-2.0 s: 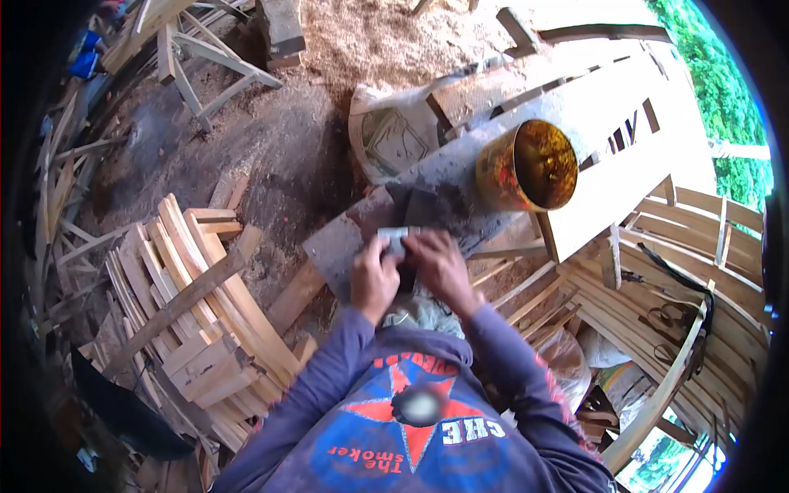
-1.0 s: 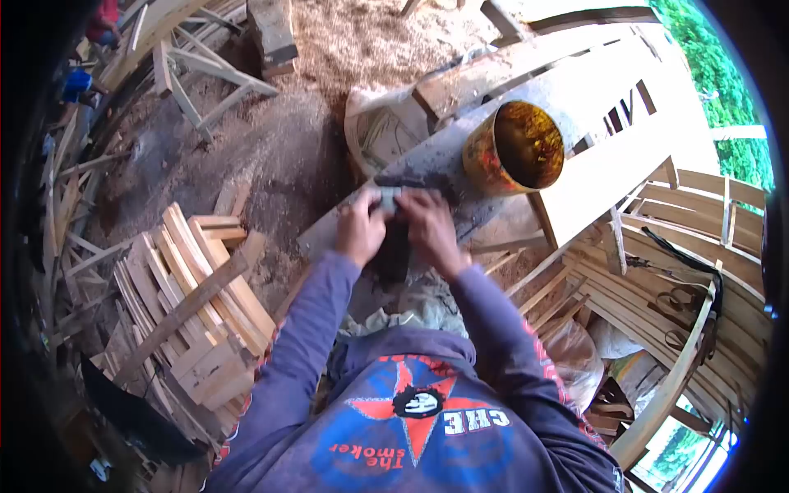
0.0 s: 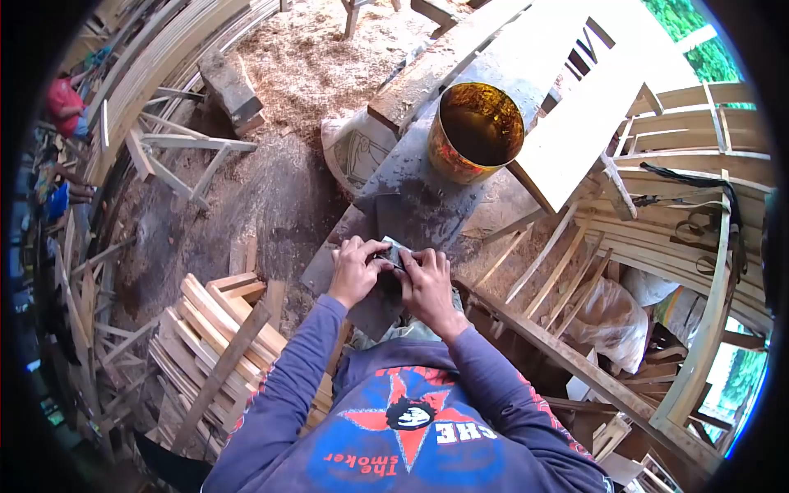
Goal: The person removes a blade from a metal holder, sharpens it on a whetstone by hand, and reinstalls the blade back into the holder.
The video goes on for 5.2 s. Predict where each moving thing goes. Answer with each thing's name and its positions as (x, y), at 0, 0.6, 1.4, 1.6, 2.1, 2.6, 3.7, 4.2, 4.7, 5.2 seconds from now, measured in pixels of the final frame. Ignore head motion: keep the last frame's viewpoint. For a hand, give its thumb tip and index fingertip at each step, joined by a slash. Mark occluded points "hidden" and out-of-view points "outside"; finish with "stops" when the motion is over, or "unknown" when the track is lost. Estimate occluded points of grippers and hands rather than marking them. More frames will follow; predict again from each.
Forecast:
metal blade holder with blades: (393, 251) (391, 241) (370, 224) (364, 220) (377, 247) (377, 252) (394, 314) (413, 312) (424, 312) (429, 305)
left hand: (390, 258)/(385, 242) (390, 246)/(382, 232) (379, 238)/(363, 229) (368, 230)/(355, 223) (382, 260)/(369, 255) (380, 279)/(369, 267) (370, 329)/(371, 329) (390, 304)/(389, 306) (394, 278)/(391, 281) (400, 270)/(394, 275)
right hand: (402, 275)/(403, 252) (405, 256)/(399, 234) (393, 241)/(380, 222) (387, 229)/(372, 215) (398, 259)/(383, 245) (398, 264)/(385, 243) (420, 322)/(382, 310) (437, 313)/(402, 316) (447, 312)/(410, 315) (453, 303)/(416, 310)

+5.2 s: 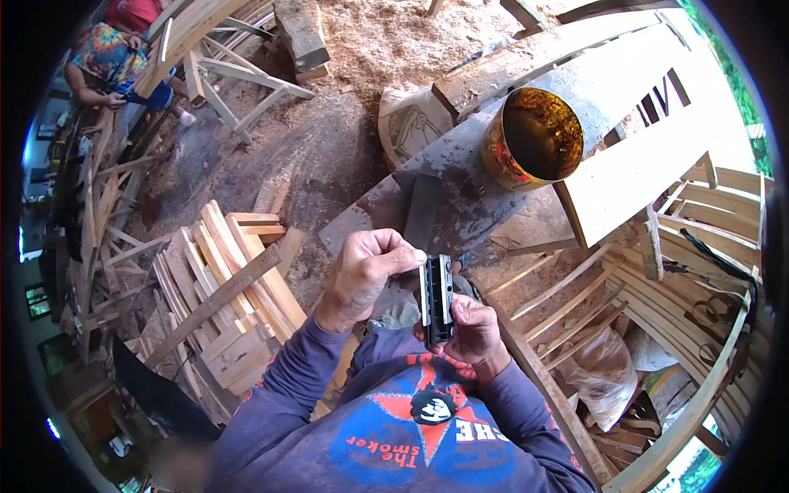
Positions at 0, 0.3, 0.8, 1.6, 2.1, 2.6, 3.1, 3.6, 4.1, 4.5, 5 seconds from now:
metal blade holder with blades: (436, 298) (443, 296) (449, 296) (436, 300) (428, 299) (426, 302) (429, 294) (414, 312) (422, 321) (419, 316) (412, 311)
left hand: (419, 254)/(411, 257) (422, 248)/(421, 254) (428, 250)/(425, 257) (411, 251)/(413, 262) (406, 258)/(410, 263) (408, 267)/(410, 264) (439, 306)/(405, 235) (418, 270)/(388, 213) (404, 257)/(408, 237) (389, 259)/(398, 244) (374, 259)/(385, 245)
right hand: (461, 304)/(422, 299) (468, 300)/(430, 301) (471, 301)/(433, 301) (459, 300)/(421, 301) (451, 303)/(416, 299) (447, 303)/(416, 299) (451, 304)/(421, 297) (434, 314)/(407, 310) (445, 321)/(411, 322) (442, 311)/(410, 317) (436, 307)/(403, 312)

